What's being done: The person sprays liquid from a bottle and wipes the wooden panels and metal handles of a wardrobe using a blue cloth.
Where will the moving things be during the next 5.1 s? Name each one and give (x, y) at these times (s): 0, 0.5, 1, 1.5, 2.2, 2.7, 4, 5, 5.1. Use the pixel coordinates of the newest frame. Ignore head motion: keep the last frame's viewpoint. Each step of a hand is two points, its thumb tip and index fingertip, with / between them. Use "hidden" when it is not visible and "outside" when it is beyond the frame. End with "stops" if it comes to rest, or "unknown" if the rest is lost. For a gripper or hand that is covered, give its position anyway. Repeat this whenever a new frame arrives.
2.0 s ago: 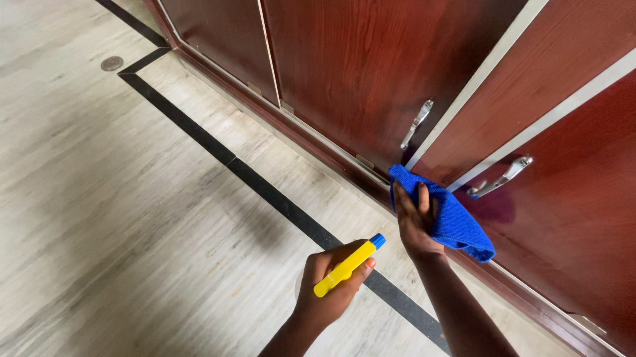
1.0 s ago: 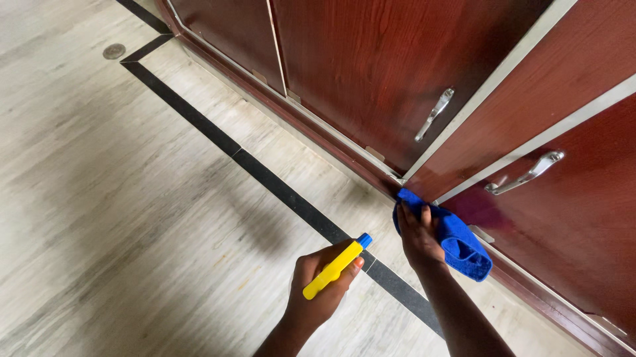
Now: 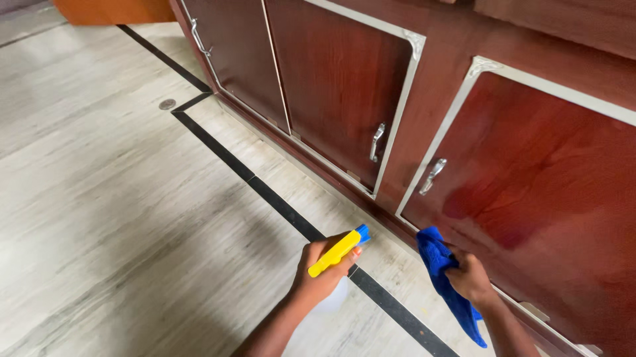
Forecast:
white spray bottle with yellow and blue trigger head: (334, 258) (330, 254) (293, 213) (315, 214) (296, 186) (283, 190) (277, 178) (292, 174) (293, 174)
blue cloth: (444, 276) (451, 250) (417, 232) (414, 244) (375, 210) (370, 194) (376, 166) stops
left hand: (359, 250)/(358, 247) (370, 224)/(371, 214) (327, 177)/(331, 169) (335, 183)/(336, 174) (313, 175)/(313, 179) (306, 171)/(308, 174) (300, 157)/(302, 161) (315, 156)/(315, 160) (318, 155)/(318, 159)
right hand: (450, 273)/(439, 251) (457, 231)/(451, 214) (421, 213)/(417, 198) (409, 217)/(419, 203) (369, 212)/(367, 198) (365, 205)/(369, 188) (379, 153)/(392, 151) (369, 172)/(383, 161) (373, 172)/(382, 161)

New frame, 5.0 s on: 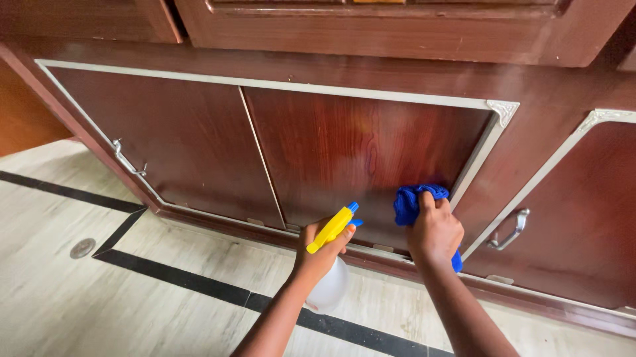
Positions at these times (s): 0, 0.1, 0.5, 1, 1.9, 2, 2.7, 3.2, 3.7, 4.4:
white spray bottle with yellow and blue trigger head: (331, 260) (335, 260) (341, 261) (318, 301) (303, 329) (303, 332) (288, 327) (270, 329) (252, 327) (251, 322)
blue cloth: (419, 210) (418, 211) (420, 207) (444, 215) (452, 292) (453, 292) (422, 278) (389, 261) (318, 241) (355, 239)
left hand: (354, 226)/(350, 230) (359, 225)/(355, 229) (361, 218)/(350, 221) (342, 255)/(334, 257) (333, 298)/(329, 302) (334, 300)/(331, 297) (317, 296)/(311, 292) (295, 295)/(292, 293) (272, 293)/(273, 290) (272, 288)/(271, 286)
right hand: (410, 219)/(422, 201) (415, 218)/(423, 202) (422, 212)/(422, 202) (434, 232)/(451, 218) (428, 299)/(418, 278) (426, 299)/(418, 278) (399, 282)/(389, 264) (369, 265)/(358, 247) (307, 253)/(292, 234) (336, 250)/(321, 235)

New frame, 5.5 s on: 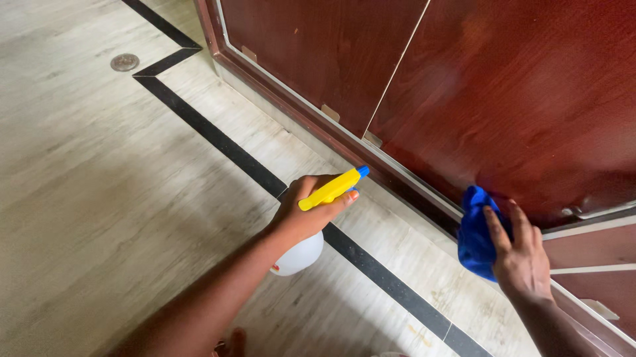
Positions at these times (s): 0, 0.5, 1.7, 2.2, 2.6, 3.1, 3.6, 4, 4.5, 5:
white spray bottle with yellow and blue trigger head: (312, 220) (316, 218) (317, 206) (320, 205) (319, 208) (316, 212) (316, 206) (325, 200) (326, 205) (322, 197)
blue cloth: (480, 234) (507, 227) (422, 138) (426, 153) (466, 187) (496, 203) (463, 147) (415, 107) (450, 121) (564, 146)
left hand: (355, 196)/(348, 191) (357, 192)/(348, 189) (357, 183)/(350, 180) (363, 182)/(345, 180) (362, 184)/(353, 181) (362, 185)/(350, 184) (361, 182)/(344, 182) (365, 185)/(356, 181) (369, 187)/(349, 187) (369, 172)/(343, 171)
right hand: (504, 245)/(489, 206) (527, 223)/(554, 212) (396, 159)/(377, 141) (399, 174)/(384, 151) (446, 206)/(425, 184) (469, 228)/(466, 196) (436, 187)/(420, 145) (390, 150)/(376, 111) (432, 165)/(412, 124) (543, 199)/(545, 154)

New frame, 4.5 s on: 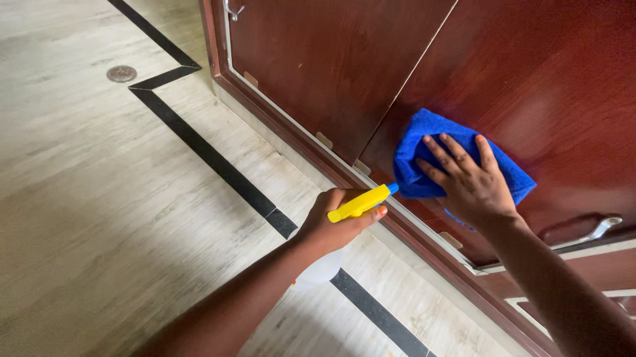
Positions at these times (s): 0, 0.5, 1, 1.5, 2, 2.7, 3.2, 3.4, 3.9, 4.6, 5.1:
white spray bottle with yellow and blue trigger head: (343, 226) (338, 219) (390, 179) (390, 172) (384, 156) (383, 157) (381, 160) (383, 162) (404, 166) (403, 167) (400, 170)
blue cloth: (454, 161) (550, 192) (527, 197) (525, 170) (458, 115) (493, 71) (570, 117) (599, 140) (548, 179) (509, 216) (483, 240)
left hand: (384, 212)/(364, 211) (384, 199)/(358, 196) (458, 153)/(433, 137) (458, 142)/(430, 129) (456, 114)/(429, 102) (450, 120)/(422, 114) (446, 126)/(419, 114) (450, 127)/(423, 116) (477, 132)/(449, 119) (486, 130)/(452, 112) (478, 132)/(448, 117)
right hand: (437, 198)/(421, 160) (532, 237)/(534, 197) (515, 234)/(510, 192) (495, 199)/(500, 152) (438, 154)/(429, 115) (469, 106)/(469, 45) (530, 164)/(540, 93) (559, 166)/(579, 121) (517, 216)/(525, 176) (500, 229)/(491, 213) (468, 254)/(465, 231)

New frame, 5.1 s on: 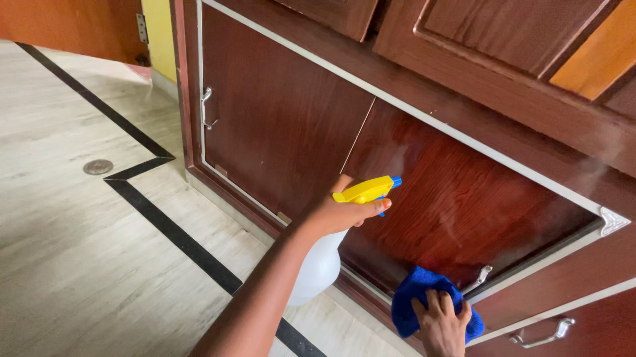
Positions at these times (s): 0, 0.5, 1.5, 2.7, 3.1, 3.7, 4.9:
white spray bottle with yellow and blue trigger head: (331, 241) (329, 239) (326, 234) (310, 226) (312, 225) (313, 226) (300, 232)
blue cloth: (431, 302) (512, 248) (534, 190) (422, 117) (403, 163) (382, 229) (382, 287)
left hand: (387, 205)/(367, 193) (386, 205)/(363, 193) (384, 193)/(358, 184) (362, 185)/(340, 178) (358, 181)/(340, 180) (360, 183)/(336, 177) (338, 194)/(316, 184)
right hand: (420, 319)/(413, 295) (471, 263)/(500, 252) (497, 213)/(507, 168) (396, 144)/(373, 104) (375, 180)/(360, 153) (358, 237)/(342, 214) (361, 302)/(346, 277)

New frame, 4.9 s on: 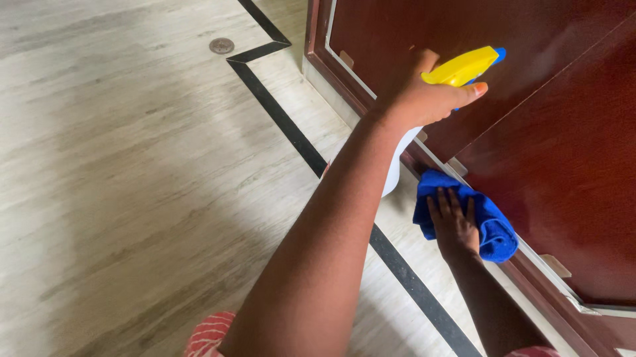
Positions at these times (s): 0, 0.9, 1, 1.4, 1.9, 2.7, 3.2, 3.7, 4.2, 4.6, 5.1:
white spray bottle with yellow and blue trigger head: (412, 132) (409, 136) (409, 137) (420, 166) (470, 231) (437, 264) (355, 262) (363, 63) outside outside outside
blue cloth: (469, 215) (514, 297) (518, 303) (504, 309) (502, 342) (499, 301) outside outside outside outside outside
left hand: (484, 91)/(449, 74) (478, 102)/(443, 88) (479, 104)/(444, 90) (499, 150)/(476, 136) (521, 206)/(506, 181) (458, 269)/(467, 221) (396, 244)/(370, 209) (445, 35)/(419, 28) outside outside outside
right hand: (439, 223)/(429, 195) (513, 308)/(515, 277) (515, 313)/(522, 285) (515, 317)/(532, 294) (517, 341)/(521, 325) (493, 315)/(512, 288) outside outside outside outside outside

